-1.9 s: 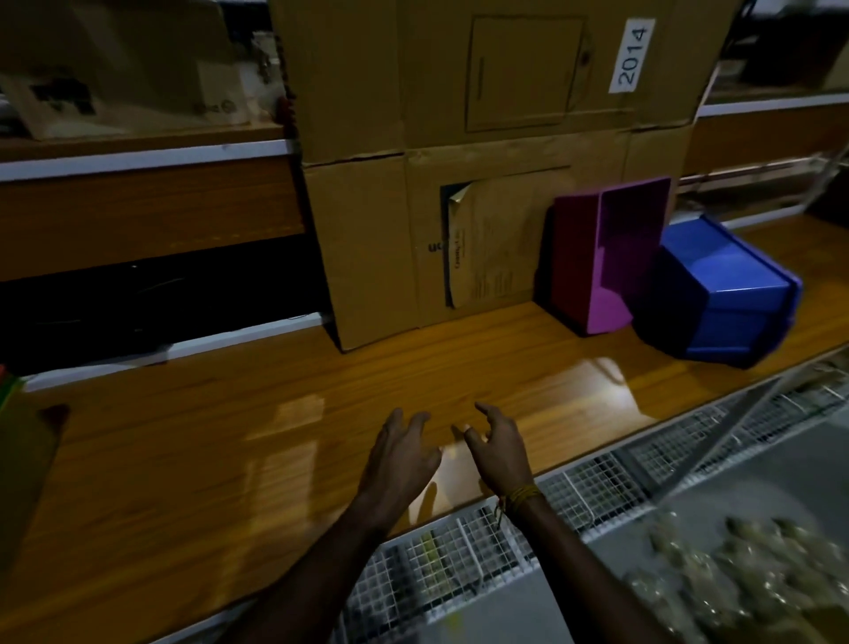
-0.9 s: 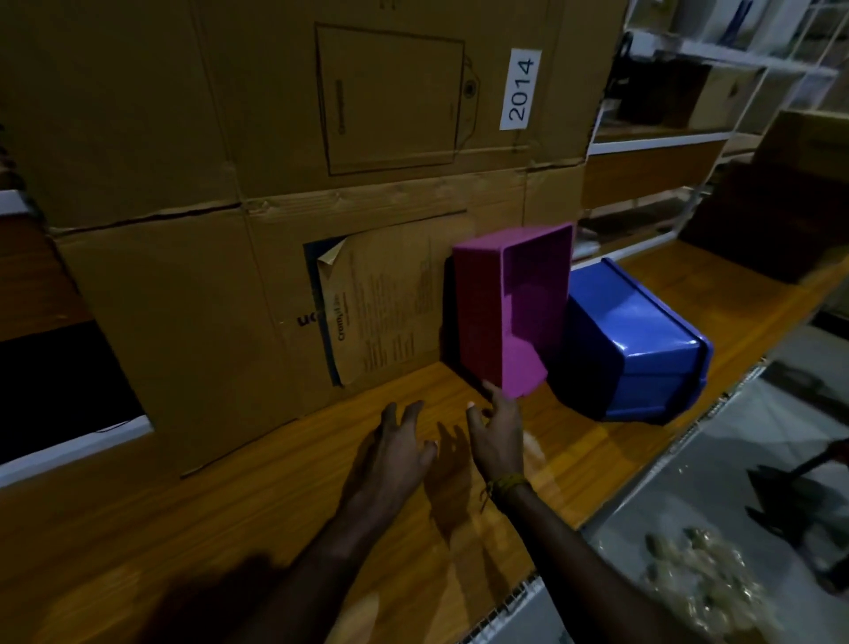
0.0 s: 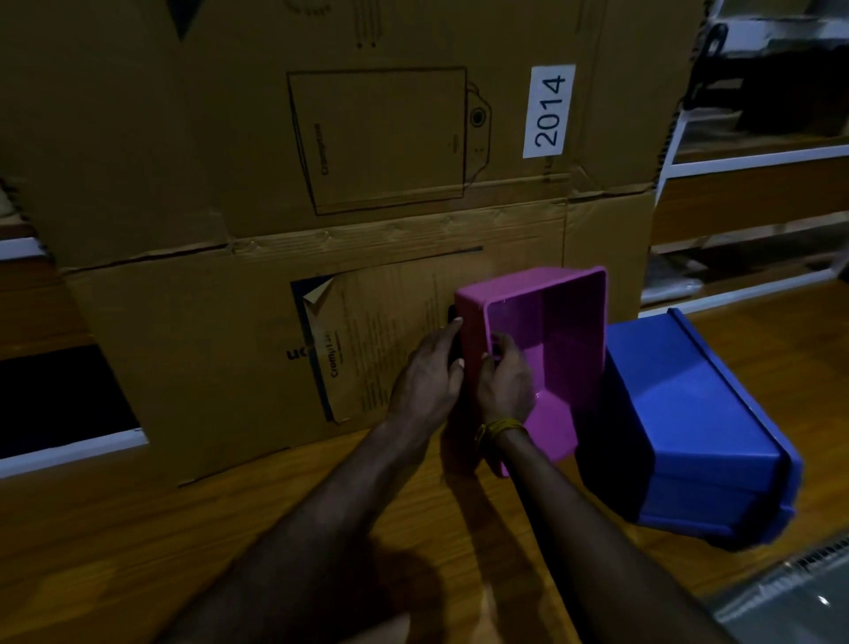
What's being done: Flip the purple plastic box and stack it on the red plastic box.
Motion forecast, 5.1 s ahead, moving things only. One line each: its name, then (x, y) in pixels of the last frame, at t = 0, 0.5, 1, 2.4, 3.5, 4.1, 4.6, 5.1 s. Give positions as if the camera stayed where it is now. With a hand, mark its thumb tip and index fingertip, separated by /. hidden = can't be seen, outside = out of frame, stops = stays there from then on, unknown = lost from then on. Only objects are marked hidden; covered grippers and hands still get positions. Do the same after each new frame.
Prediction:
purple plastic box: (537, 352) (461, 371) (382, 478) outside outside outside outside outside
left hand: (460, 359)/(455, 317) (415, 352)/(423, 333) (248, 427)/(243, 399) outside outside outside outside outside
right hand: (490, 358)/(491, 334) (452, 420)/(452, 397) (293, 558)/(314, 543) outside outside outside outside outside

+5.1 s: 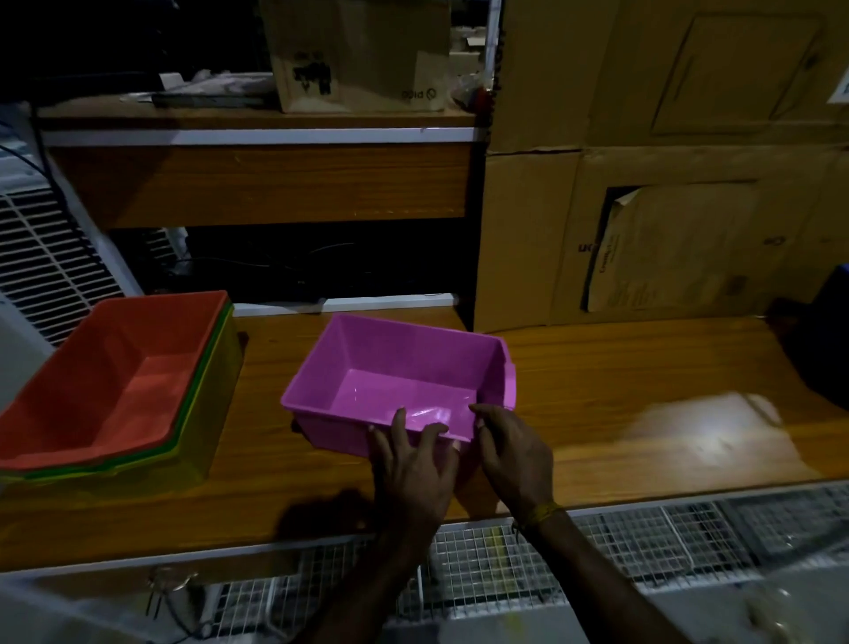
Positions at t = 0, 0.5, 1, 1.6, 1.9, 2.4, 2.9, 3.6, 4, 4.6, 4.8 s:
purple plastic box: (401, 385) (395, 392) (379, 396) (390, 389) (397, 380) (394, 384) (395, 390) (386, 384) (383, 383) (232, 257) (179, 255)
left hand: (450, 445)/(440, 428) (376, 444)/(377, 420) (322, 446)/(320, 426) (253, 371)/(268, 358) (263, 355)/(275, 338) (290, 400)/(293, 385) (311, 420)/(314, 409) (359, 402)/(349, 390) (347, 396)/(346, 386) (62, 301)/(72, 285) outside
right hand: (481, 426)/(472, 410) (462, 422)/(470, 400) (456, 410)/(456, 398) (464, 349)/(454, 344) (469, 338)/(464, 324) (470, 384)/(452, 388) (467, 408)/(454, 416) (444, 397)/(442, 385) (432, 389)/(431, 377) (209, 306)/(205, 289) (122, 314)/(122, 296)

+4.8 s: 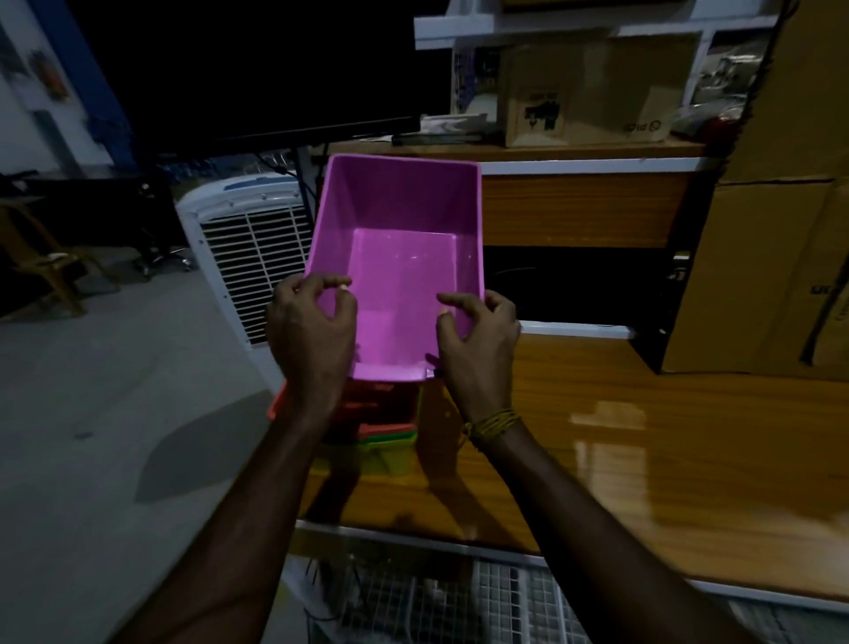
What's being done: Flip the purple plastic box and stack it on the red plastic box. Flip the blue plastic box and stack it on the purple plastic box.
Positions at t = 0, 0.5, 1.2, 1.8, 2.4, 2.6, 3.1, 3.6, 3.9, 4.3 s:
purple plastic box: (399, 268) (355, 316) (367, 351) (368, 338) stops
left hand: (336, 295)/(341, 283) (292, 338)/(295, 330) (312, 360)/(313, 358) (426, 362)/(411, 342) (793, 440)/(771, 403) outside outside outside outside outside
right hand: (441, 312)/(437, 297) (373, 345)/(374, 330) (370, 381)/(382, 364) (459, 385)/(467, 360) (839, 449)/(846, 424) outside outside outside outside outside

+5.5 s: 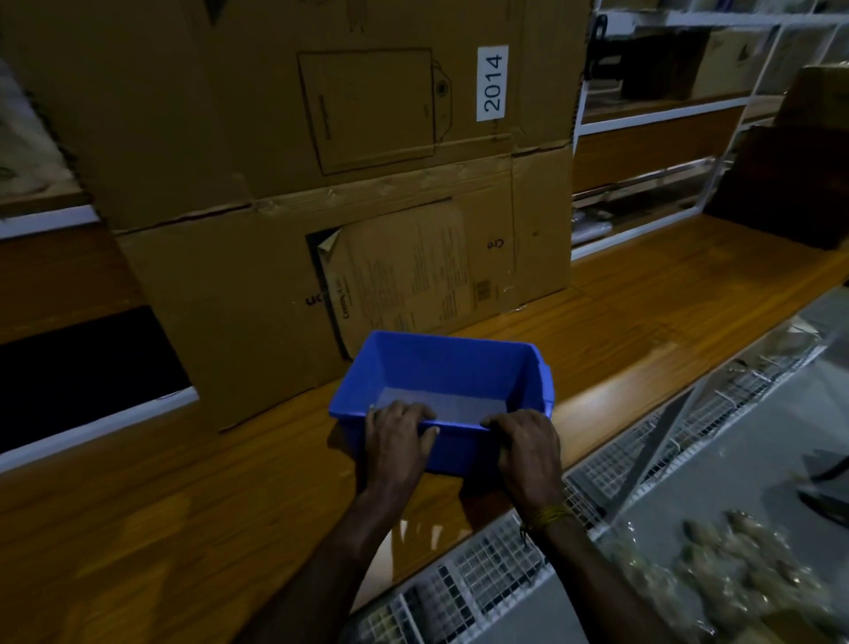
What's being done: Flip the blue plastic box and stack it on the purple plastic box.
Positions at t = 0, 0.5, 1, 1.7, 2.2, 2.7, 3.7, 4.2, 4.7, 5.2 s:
blue plastic box: (444, 398) (391, 433) (340, 467) (337, 497) (307, 504) (209, 558) (139, 552) (98, 556) (115, 560) (43, 568)
left hand: (434, 424)/(432, 414) (395, 484)/(403, 471) (371, 542)/(375, 516) (216, 567)/(210, 554) (117, 568)/(107, 524) (30, 624)/outside outside outside outside outside
right hand: (504, 448)/(492, 428) (442, 465)/(452, 443) (407, 484)/(411, 441) (427, 511)/(418, 484) (405, 433)/(404, 393) (293, 526)/(278, 492) (190, 575)/(187, 551) outside/(76, 632) (168, 602)/(161, 578) (91, 511)/(76, 526)

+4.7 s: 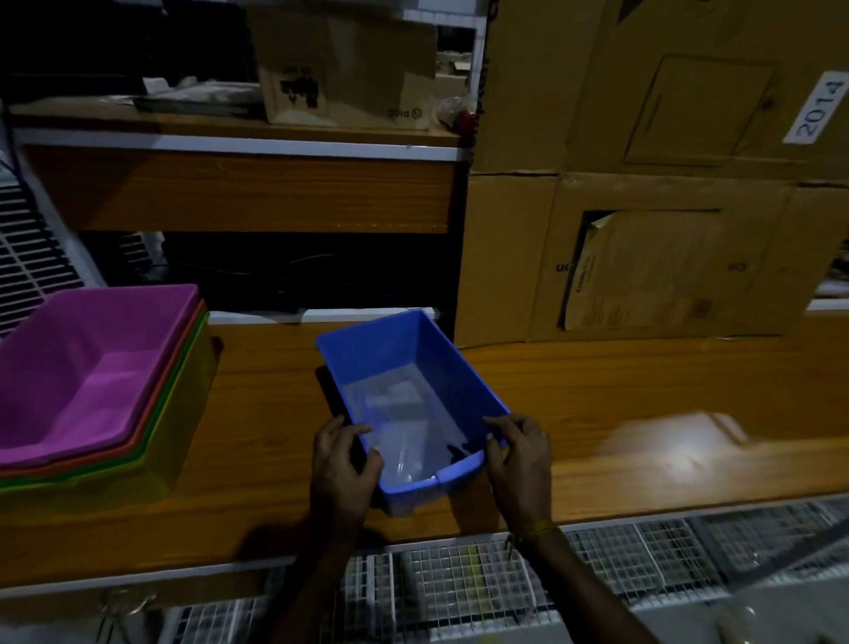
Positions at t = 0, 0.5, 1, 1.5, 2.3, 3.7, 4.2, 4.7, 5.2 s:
blue plastic box: (409, 405) (404, 383) (409, 365) (404, 372) (359, 390) outside outside (18, 359) (40, 368)
left hand: (371, 454)/(368, 435) (324, 373)/(320, 360) (315, 345)/(314, 334) (346, 400)/(343, 393) (314, 395)/(311, 385) outside outside outside outside
right hand: (493, 440)/(488, 423) (487, 356)/(472, 362) (488, 330)/(472, 336) (462, 384)/(454, 381) (406, 400)/(405, 394) (37, 257)/(60, 254) (34, 307)/(45, 310) (80, 351)/(86, 346) (95, 371)/(105, 366)

